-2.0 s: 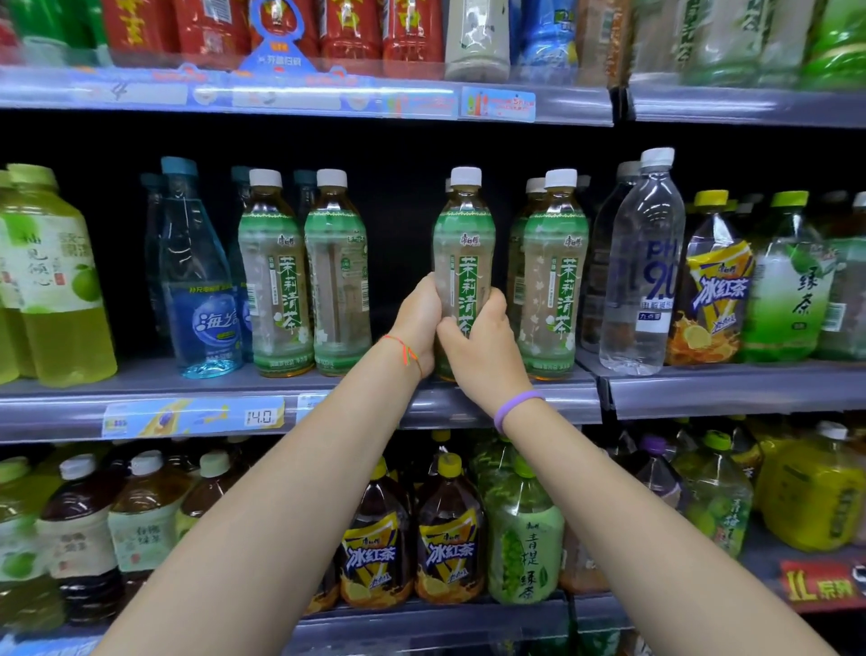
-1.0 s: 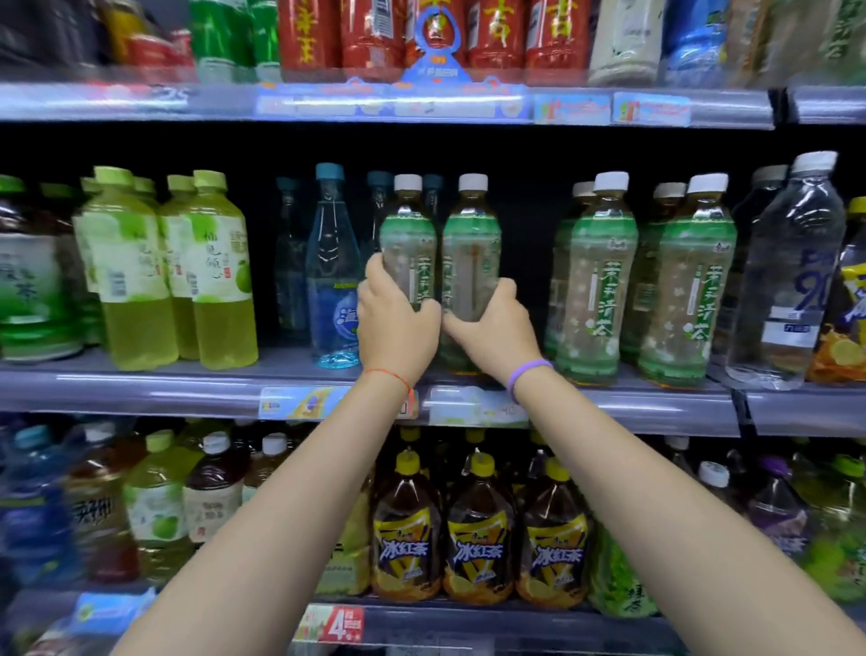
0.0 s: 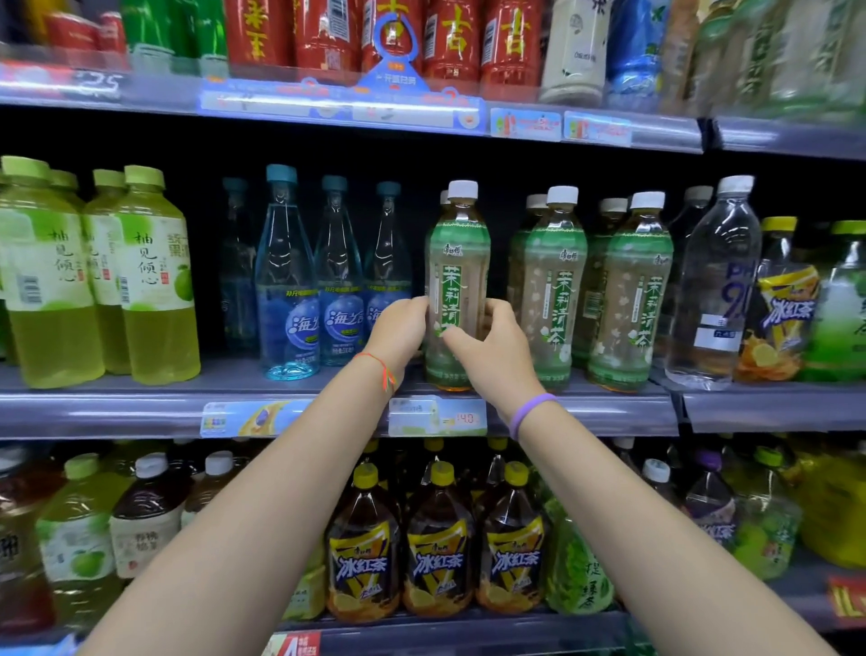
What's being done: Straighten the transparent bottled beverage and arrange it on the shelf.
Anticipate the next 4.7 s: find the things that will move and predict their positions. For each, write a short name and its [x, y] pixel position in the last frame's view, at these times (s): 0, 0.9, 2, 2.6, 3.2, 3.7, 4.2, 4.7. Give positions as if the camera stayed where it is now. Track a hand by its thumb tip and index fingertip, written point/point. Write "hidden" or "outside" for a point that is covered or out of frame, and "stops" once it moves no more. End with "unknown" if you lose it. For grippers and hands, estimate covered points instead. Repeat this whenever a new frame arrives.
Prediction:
clear blue drink bottle: [287, 275] [287, 275] [245, 268] [254, 267] stops
clear blue drink bottle: [340, 271] [340, 271] [321, 271] [330, 275] [351, 279] [368, 278] [374, 277] [362, 275]
left hand: [428, 305]/[448, 316] [341, 318]/[322, 282] [261, 316]/[261, 263] [269, 319]/[238, 259] [311, 282]/[335, 281] [338, 270]/[382, 296] [332, 265]/[354, 297] [231, 298]/[225, 269]
right hand: [445, 326]/[468, 301] [392, 351]/[371, 333] [297, 288]/[359, 279] [306, 294]/[361, 277] [363, 256]/[375, 288] [389, 264]/[359, 296] [398, 276]/[374, 296] [262, 303]/[280, 270]

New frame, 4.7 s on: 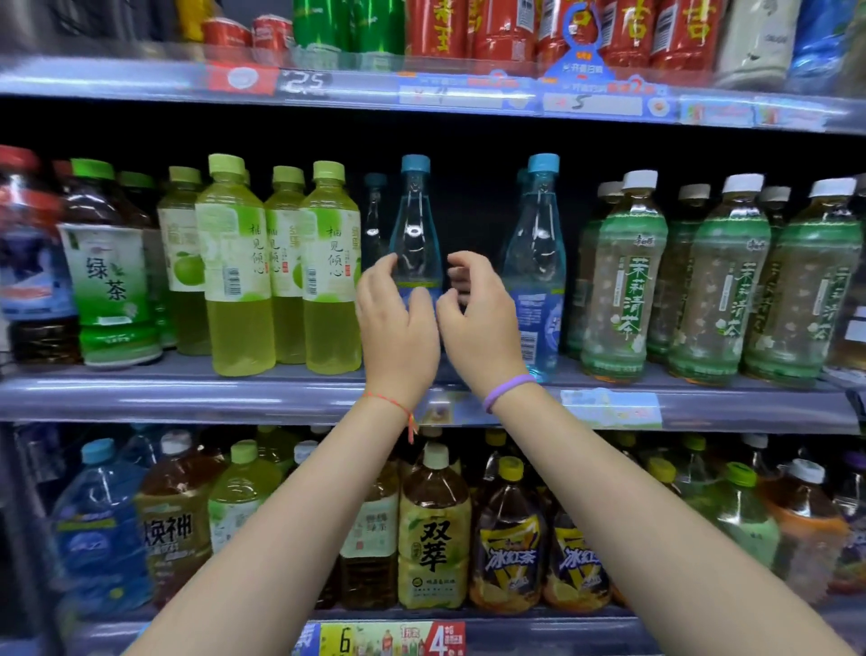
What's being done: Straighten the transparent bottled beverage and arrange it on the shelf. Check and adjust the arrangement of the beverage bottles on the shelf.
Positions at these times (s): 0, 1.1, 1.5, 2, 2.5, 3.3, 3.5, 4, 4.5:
clear blue drink bottle: [415, 264] [451, 267] [453, 266] [444, 264] [438, 266] stops
clear blue drink bottle: [375, 243] [406, 255] [418, 258] [423, 255] [422, 253] [432, 257] stops
left hand: [410, 289]/[394, 262] [406, 292]/[399, 291] [442, 296]/[415, 288] [425, 257]/[451, 274] [412, 262]/[435, 278] [575, 286]/[596, 291] [650, 268]/[622, 216] [623, 253]/[581, 267] [581, 269]/[607, 272]
right hand: [439, 295]/[449, 263] [426, 311]/[466, 298] [432, 312]/[479, 288] [430, 290]/[465, 290] [461, 260]/[452, 289] [613, 289]/[595, 286] [708, 279]/[718, 250] [713, 305]/[757, 256] [639, 307]/[619, 315]

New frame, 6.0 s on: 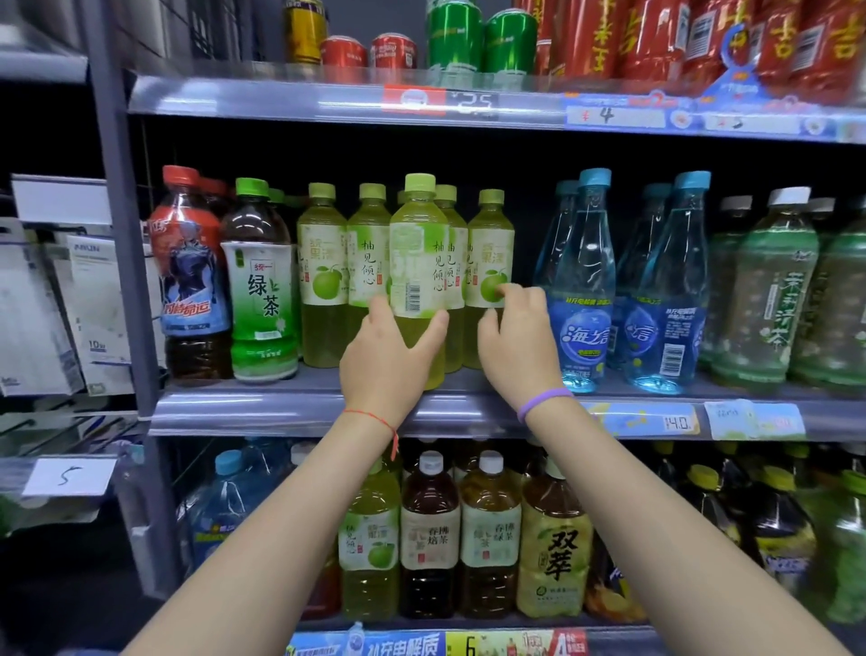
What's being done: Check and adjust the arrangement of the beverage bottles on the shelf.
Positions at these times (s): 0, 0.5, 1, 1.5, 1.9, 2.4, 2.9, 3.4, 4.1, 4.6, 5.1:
yellow-green plum tea bottle: [419, 281] [397, 276] [396, 280] [396, 280] [396, 280] [396, 280] [396, 280] [425, 283] [446, 283] stops
yellow-green plum tea bottle: [455, 275] [455, 275] [443, 278] [479, 270] [497, 285] [501, 285] [509, 285] stops
yellow-green plum tea bottle: [369, 271] [369, 271] [369, 271] [369, 271] [369, 271] [369, 271] [369, 271] [369, 271] [371, 276] [334, 278] [314, 278]
yellow-green plum tea bottle: hidden hidden hidden hidden hidden hidden hidden [372, 272] [372, 272] [372, 272] [392, 276]
left hand: [440, 308]/[390, 297] [409, 320]/[406, 268] [412, 317]/[421, 306] [497, 333]/[452, 265] [532, 340]/[467, 301] [545, 324]/[464, 276] [487, 332]/[442, 275] [436, 325]/[401, 285] [375, 330]/[347, 289] [386, 343]/[385, 345] [410, 302]/[383, 288]
right hand: [490, 312]/[491, 297] [455, 336]/[461, 310] [436, 226]/[416, 210] [473, 182]/[459, 194] [488, 192]/[477, 189] [474, 249]/[474, 213] [465, 217]/[461, 181] [411, 250]/[414, 179] [353, 235]/[351, 207] [296, 216]/[301, 192] [415, 186]/[418, 171]

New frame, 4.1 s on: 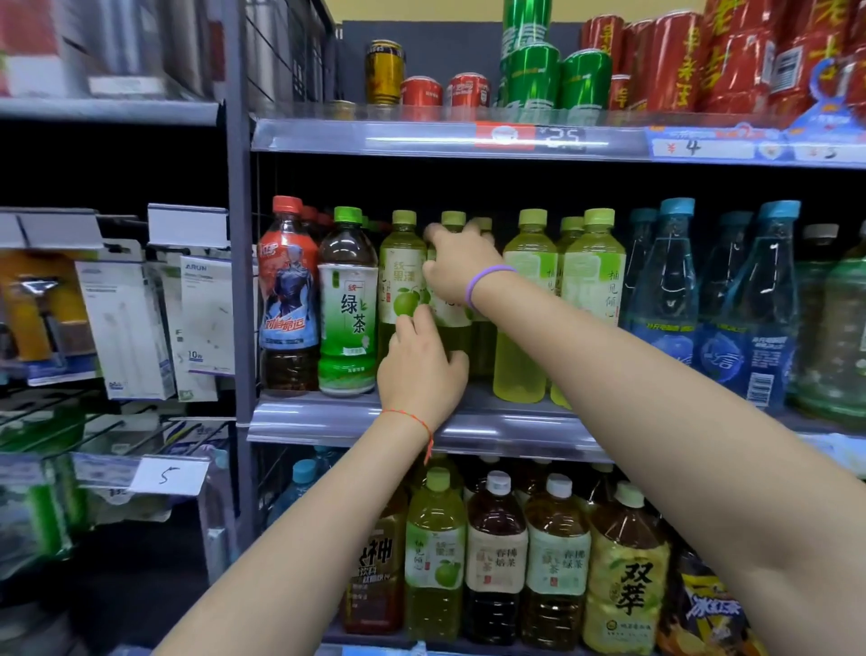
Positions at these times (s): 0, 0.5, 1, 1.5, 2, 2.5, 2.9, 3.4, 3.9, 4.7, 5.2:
yellow-green plum tea bottle: [526, 306] [526, 306] [527, 306] [527, 306] [512, 306] [502, 306] [494, 304] [463, 302] [456, 301] stops
yellow-green plum tea bottle: [568, 291] [568, 291] [568, 291] [568, 291] [568, 291] [568, 291] [568, 291] [568, 291] [568, 291] [568, 291] [551, 294]
yellow-green plum tea bottle: [590, 304] [590, 304] [590, 304] [590, 304] [590, 304] [590, 304] [590, 304] [590, 304] [590, 304] [586, 308] [566, 306]
yellow-green plum tea bottle: [451, 298] [422, 299] [401, 299] stops
yellow-green plum tea bottle: [483, 300] [483, 300] [482, 298] [485, 295] [491, 300] [492, 299] [483, 298] [446, 290] [439, 290] hidden hidden
left hand: [452, 349]/[426, 309] [469, 363]/[466, 364] [485, 323]/[455, 308] [505, 309]/[468, 303] [488, 279]/[495, 303] [468, 285]/[500, 298] [475, 295]/[489, 302] [433, 326]/[404, 271] [434, 337]/[412, 283] [546, 319]/[520, 301] [581, 303]/[546, 302]
right hand: [434, 258]/[430, 232] [389, 241]/[390, 219] [502, 214]/[501, 200] [499, 255]/[514, 225] [494, 246]/[504, 185] [462, 336]/[513, 324] [497, 301]/[483, 311] [495, 278]/[448, 294] [486, 291]/[445, 304] [571, 317]/[606, 300] [599, 294]/[557, 317]

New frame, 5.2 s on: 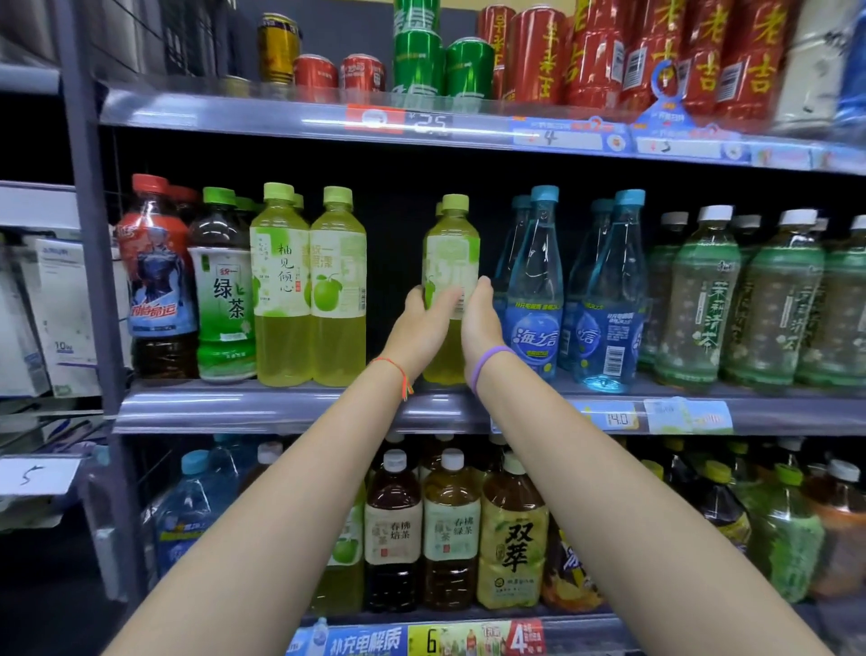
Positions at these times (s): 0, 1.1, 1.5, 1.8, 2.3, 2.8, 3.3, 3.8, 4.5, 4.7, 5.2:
clear blue drink bottle: [536, 288] [536, 288] [536, 288] [536, 288] [536, 288] [530, 289] [507, 288] [528, 285] [499, 287] [499, 287] [513, 287]
clear blue drink bottle: [614, 292] [614, 292] [614, 292] [614, 292] [614, 292] [614, 292] [614, 292] [614, 292] [592, 290] [577, 290] [557, 289]
clear blue drink bottle: [586, 284] [586, 284] [586, 284] [586, 284] [586, 284] [586, 284] [586, 284] [586, 284] [575, 282] [559, 281] [540, 276]
clear blue drink bottle: [510, 273] [510, 273] [510, 273] [510, 273] [510, 273] [506, 280] [485, 276] [500, 278] [519, 280] [524, 281] [528, 269]
yellow-green plum tea bottle: [436, 277] [382, 265] [394, 281] stops
yellow-green plum tea bottle: [451, 288] [395, 286] stops
left hand: [457, 285]/[435, 285] [356, 348]/[345, 285] [340, 340]/[337, 284] [349, 347]/[347, 290] [480, 341]/[474, 309] [521, 366]/[482, 326] [524, 281]/[479, 282] [559, 293]/[532, 258] [485, 266]/[507, 287] [488, 268]/[515, 287] [499, 264]/[526, 292]
right hand: [481, 277]/[451, 300] [420, 283]/[381, 295] [358, 324]/[411, 312] [365, 329]/[414, 309] [530, 283]/[554, 271] [557, 269]/[536, 300] [536, 269]/[503, 292] [622, 255]/[601, 248] [614, 278]/[576, 302] [597, 275]/[567, 296] [580, 271]/[548, 297]

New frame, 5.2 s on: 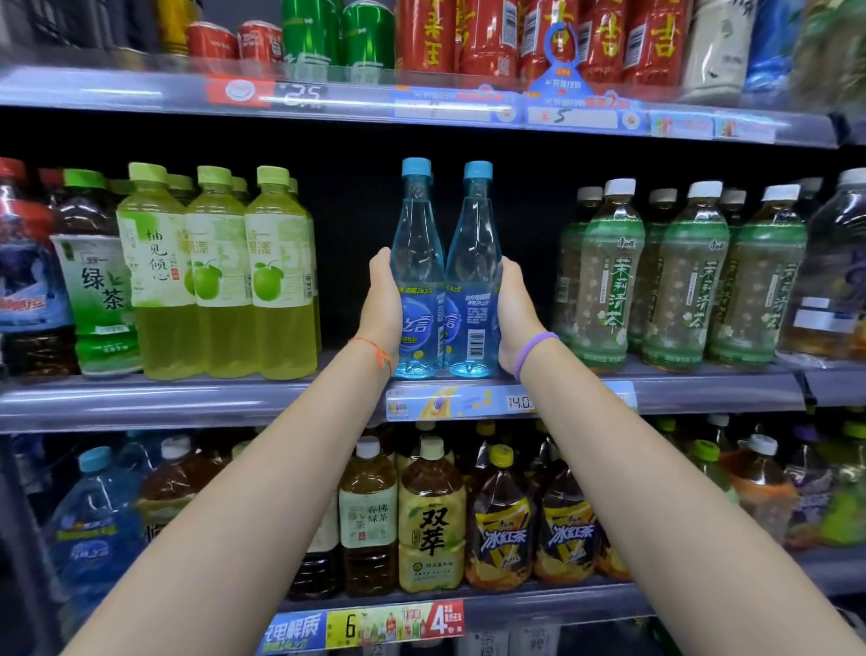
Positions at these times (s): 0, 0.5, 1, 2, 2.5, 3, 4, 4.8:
jasmine tea bottle with white cap: [686, 277] [686, 277] [686, 277] [686, 277] [691, 270] [678, 276] [642, 274] [670, 277]
jasmine tea bottle with white cap: [608, 275] [608, 275] [608, 275] [580, 276] [584, 275] [584, 275] [587, 274] [625, 277]
clear blue drink bottle: [456, 257] [460, 256] [489, 262] stops
left hand: [391, 245]/[433, 274] [385, 266]/[411, 279] [584, 261]/[573, 250] [556, 264]/[579, 277] [701, 266]/[656, 255] [684, 254]/[665, 259] [621, 259]/[532, 245] [792, 278]/[741, 235]
right hand: [490, 250]/[472, 279] [503, 252]/[475, 285] [634, 255]/[649, 222] [623, 249]/[573, 271] [734, 242]/[715, 240] [680, 261]/[664, 272] [636, 259]/[621, 273] [764, 264]/[817, 227]

